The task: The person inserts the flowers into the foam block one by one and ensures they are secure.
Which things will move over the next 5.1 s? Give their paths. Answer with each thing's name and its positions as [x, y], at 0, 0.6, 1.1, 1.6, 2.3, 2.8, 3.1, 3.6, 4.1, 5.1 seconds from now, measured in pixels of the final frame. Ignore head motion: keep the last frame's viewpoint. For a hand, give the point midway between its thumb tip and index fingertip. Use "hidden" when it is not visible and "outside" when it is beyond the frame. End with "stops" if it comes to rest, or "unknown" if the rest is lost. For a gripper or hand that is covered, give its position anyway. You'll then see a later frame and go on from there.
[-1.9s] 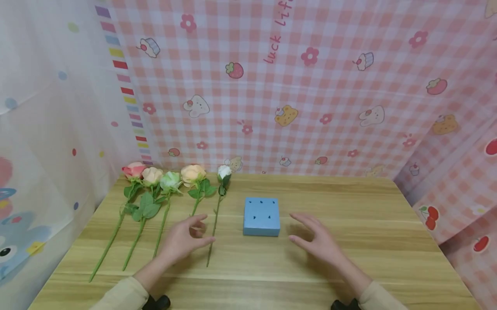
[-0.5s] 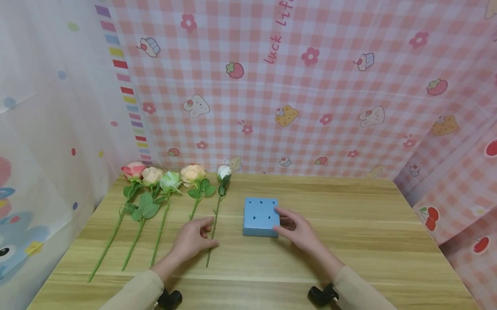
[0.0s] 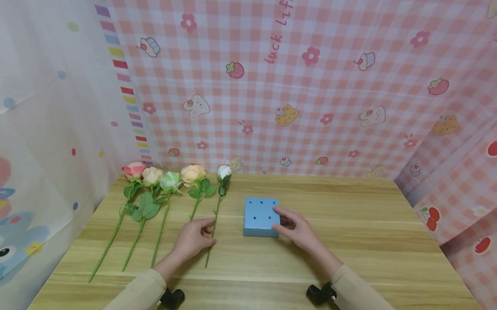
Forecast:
white rose: [218, 206] [222, 207] [232, 208] [231, 208] [229, 208] [228, 199] [228, 188] [241, 174] [250, 161] [272, 148]
left hand: [216, 226] [215, 226] [214, 228] [213, 228] [213, 228] [215, 223] [219, 216] [232, 205] [244, 194] [268, 181]

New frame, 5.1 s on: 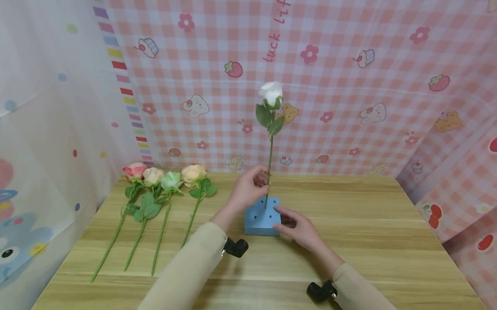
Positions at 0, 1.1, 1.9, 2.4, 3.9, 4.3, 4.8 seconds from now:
white rose: [271, 147] [276, 151] [284, 164] [279, 167] stops
left hand: [268, 180] [274, 175] [277, 184] [275, 187] [268, 194] [263, 198] [248, 202]

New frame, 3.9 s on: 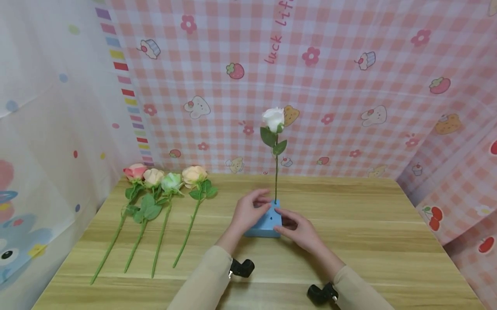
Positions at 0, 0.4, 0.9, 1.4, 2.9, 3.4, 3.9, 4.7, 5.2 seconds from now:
left hand: [269, 196] [264, 199] [249, 203] [224, 211] [162, 222] [166, 231] [166, 232] [167, 230] [169, 227]

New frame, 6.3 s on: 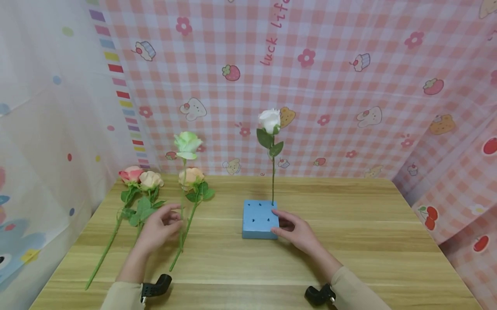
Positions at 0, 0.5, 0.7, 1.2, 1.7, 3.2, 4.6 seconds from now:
pale green rose: [185, 183] [203, 176] [210, 172] [227, 166] [235, 157] [263, 159] [266, 168]
left hand: [185, 211] [203, 205] [210, 202] [225, 195] [234, 187] [260, 180] [262, 185]

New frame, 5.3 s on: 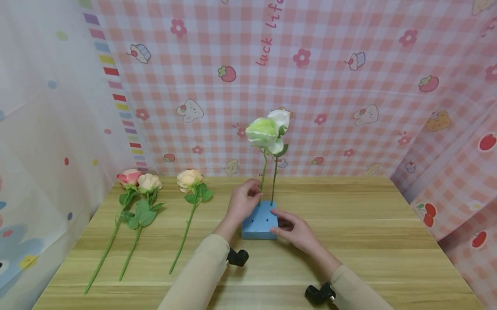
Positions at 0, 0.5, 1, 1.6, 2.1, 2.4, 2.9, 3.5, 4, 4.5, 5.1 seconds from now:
left hand: [260, 188] [260, 189] [260, 190] [258, 192] [255, 203] [252, 211] [237, 217] [204, 215] [175, 214] [144, 214] [115, 218]

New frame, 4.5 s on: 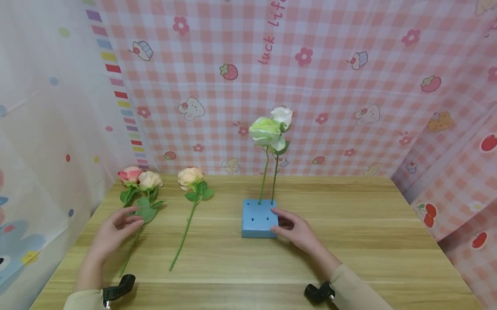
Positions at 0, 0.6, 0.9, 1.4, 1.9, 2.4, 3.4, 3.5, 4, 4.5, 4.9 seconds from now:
coral pink rose: [119, 221] [119, 221] [119, 221] [119, 221] [119, 221] [119, 222] [109, 207] [107, 203] [117, 188] [133, 176] [146, 172]
left hand: [145, 212] [115, 216] [113, 223] [116, 234] [116, 240] [116, 240] [114, 229] [114, 226] [124, 214] [139, 206] [154, 204]

